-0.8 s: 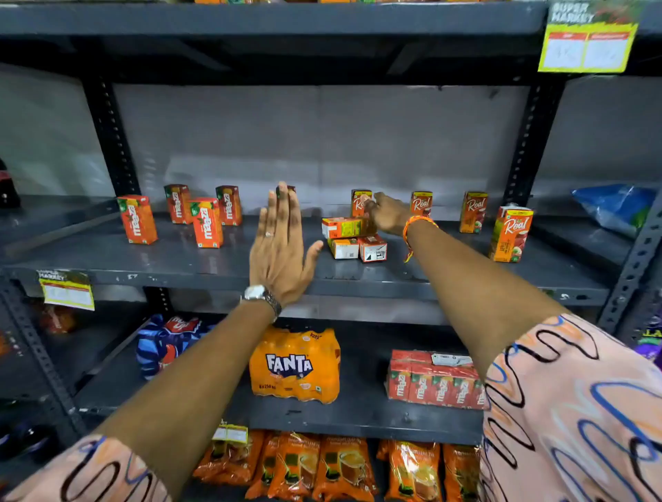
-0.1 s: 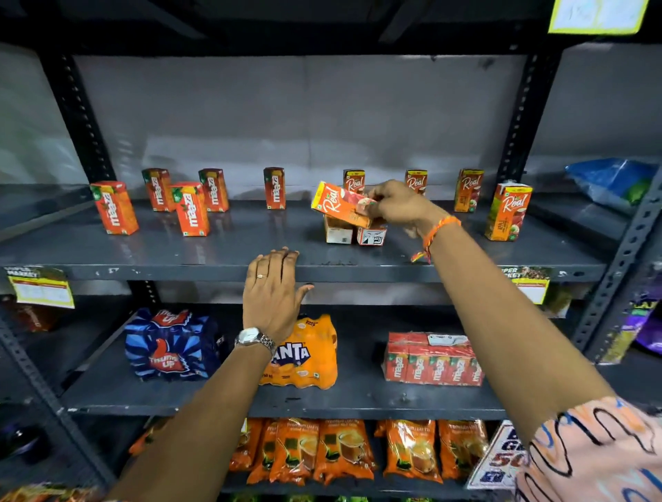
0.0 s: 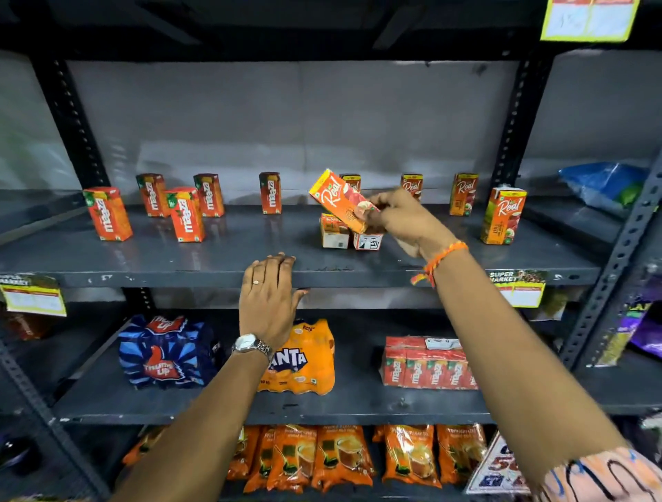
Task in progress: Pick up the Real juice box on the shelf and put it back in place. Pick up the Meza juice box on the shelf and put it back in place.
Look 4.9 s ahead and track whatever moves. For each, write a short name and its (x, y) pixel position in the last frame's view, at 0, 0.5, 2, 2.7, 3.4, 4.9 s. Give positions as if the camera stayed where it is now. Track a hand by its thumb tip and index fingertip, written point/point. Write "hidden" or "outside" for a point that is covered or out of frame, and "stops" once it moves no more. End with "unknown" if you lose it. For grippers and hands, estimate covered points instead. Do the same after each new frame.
orange Real juice box: (344, 201) (375, 194) (435, 207) stops
red Maaza juice box: (367, 239) (367, 239) (367, 239) (365, 232) (403, 152) (256, 212)
left hand: (303, 288)/(287, 263) (301, 287)/(287, 261) (304, 281)/(286, 264) (300, 285)/(287, 261) (301, 281)/(286, 261) (223, 287)/(211, 260)
right hand: (358, 218)/(358, 216) (381, 235)/(374, 221) (407, 213)/(424, 218) (370, 232)/(374, 245) (407, 192)/(420, 171) (249, 235)/(266, 226)

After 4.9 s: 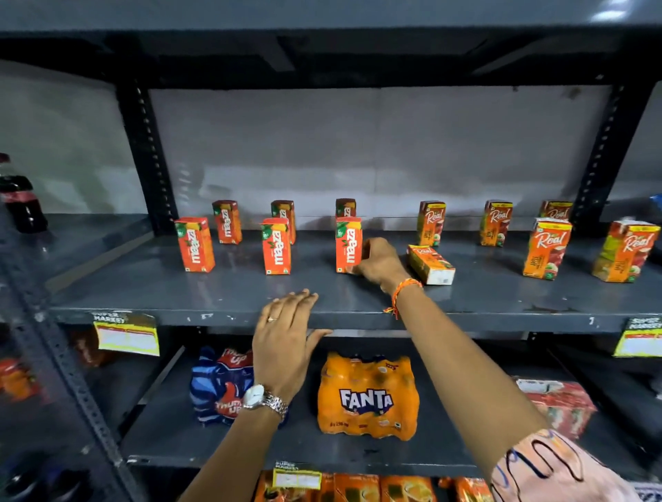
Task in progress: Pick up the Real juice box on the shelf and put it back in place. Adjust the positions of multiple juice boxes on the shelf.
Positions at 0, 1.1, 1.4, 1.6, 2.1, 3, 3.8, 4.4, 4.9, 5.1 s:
orange Real juice box: (546, 248) (546, 248) (546, 248) (546, 248) (546, 248) (546, 247) (529, 249) stops
orange Real juice box: (430, 265) (452, 230) (528, 177) (584, 171) (486, 213) (444, 245) (451, 247) stops
left hand: (327, 328)/(310, 298) (363, 333)/(332, 295) (431, 334)/(396, 291) (427, 334)/(398, 297) (423, 328)/(396, 296) (455, 273)/(433, 255) (453, 269)/(443, 262) (493, 331)/(437, 298) (492, 328)/(438, 294) (490, 330)/(446, 291)
right hand: (343, 269)/(355, 258) (466, 243)/(472, 241) (538, 209)/(551, 200) (604, 210)/(617, 197) (477, 240)/(487, 223) (536, 266)/(580, 242) (532, 270)/(529, 250) (597, 265)/(640, 250) (594, 265)/(627, 251) (595, 267)/(650, 241)

